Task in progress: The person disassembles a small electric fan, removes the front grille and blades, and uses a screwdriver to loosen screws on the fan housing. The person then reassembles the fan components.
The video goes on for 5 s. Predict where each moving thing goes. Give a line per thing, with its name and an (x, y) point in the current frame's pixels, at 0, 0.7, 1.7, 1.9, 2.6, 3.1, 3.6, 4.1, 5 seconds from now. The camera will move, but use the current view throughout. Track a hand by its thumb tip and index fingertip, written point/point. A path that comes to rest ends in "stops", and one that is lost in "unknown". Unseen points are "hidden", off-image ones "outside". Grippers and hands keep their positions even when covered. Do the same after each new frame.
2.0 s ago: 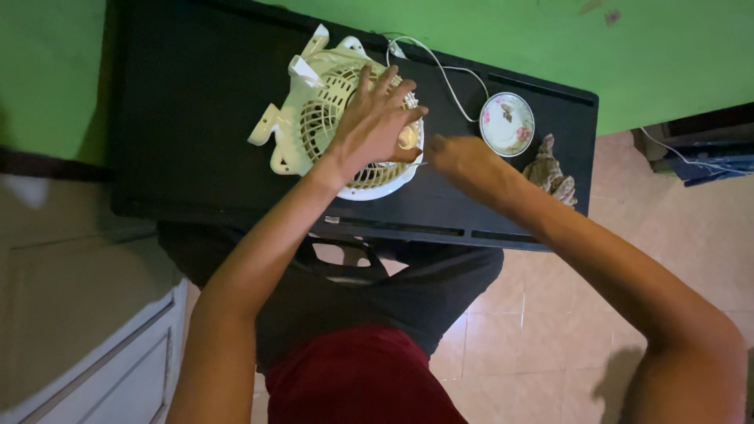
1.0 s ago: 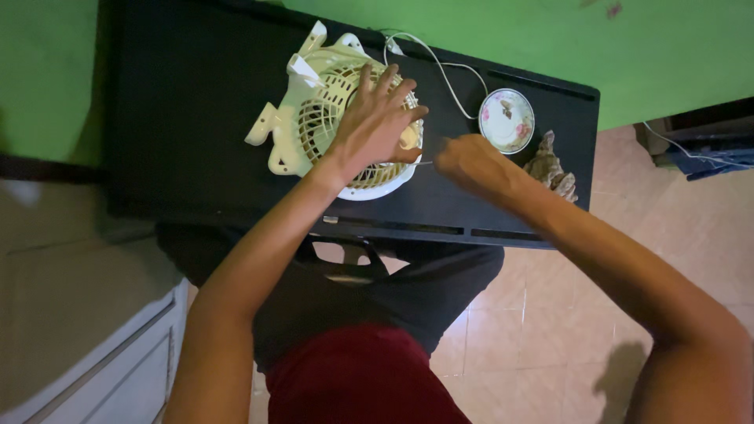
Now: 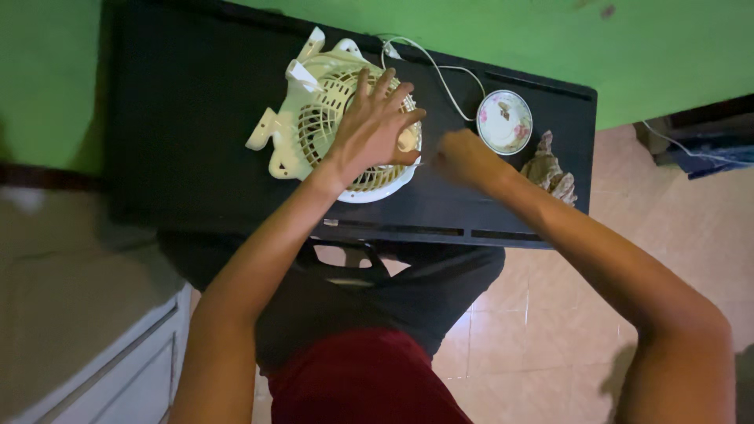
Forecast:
right hand: (439, 161)/(444, 158) (443, 160)/(447, 157) (444, 170)/(432, 161) (448, 171)/(448, 166) (446, 170)/(446, 167) (442, 171)/(441, 159) (441, 171)/(451, 171) (451, 175)/(449, 172) (456, 182)/(461, 182)

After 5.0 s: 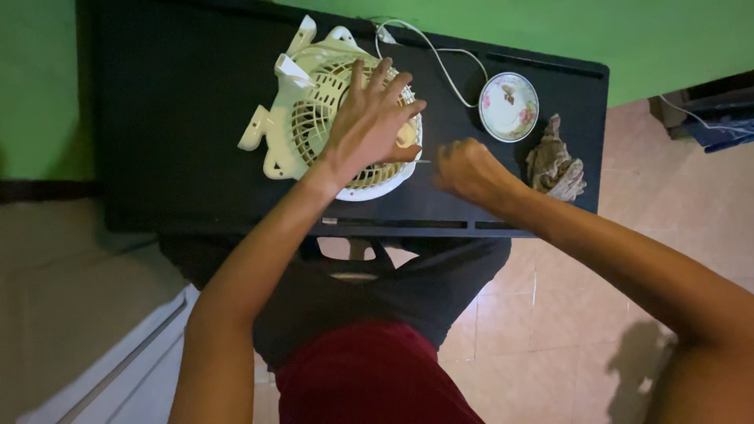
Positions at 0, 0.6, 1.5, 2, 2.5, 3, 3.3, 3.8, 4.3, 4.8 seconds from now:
small white electric fan: (333, 118) (335, 119) (334, 119) (335, 118) (333, 119) (337, 119) (333, 120) (334, 119) (344, 126) (360, 140)
screwdriver: (432, 161) (431, 161) (430, 163) (432, 158) (432, 165) (431, 162) (434, 163) (427, 163) (475, 157) (538, 130)
left hand: (417, 160)/(418, 105) (420, 160)/(421, 105) (421, 163)/(422, 104) (419, 163)/(424, 106) (421, 163)/(422, 105) (420, 165)/(422, 107) (420, 165)/(421, 106) (418, 163)/(420, 107) (417, 158)/(420, 108) (424, 132)/(403, 83)
right hand: (455, 173)/(460, 173) (450, 179)/(453, 176) (452, 178)/(454, 176) (437, 161)/(443, 156) (440, 176)/(445, 177) (450, 176)/(448, 171) (438, 161)/(449, 163) (436, 180)/(434, 174) (483, 163)/(491, 165) (532, 136)/(539, 133)

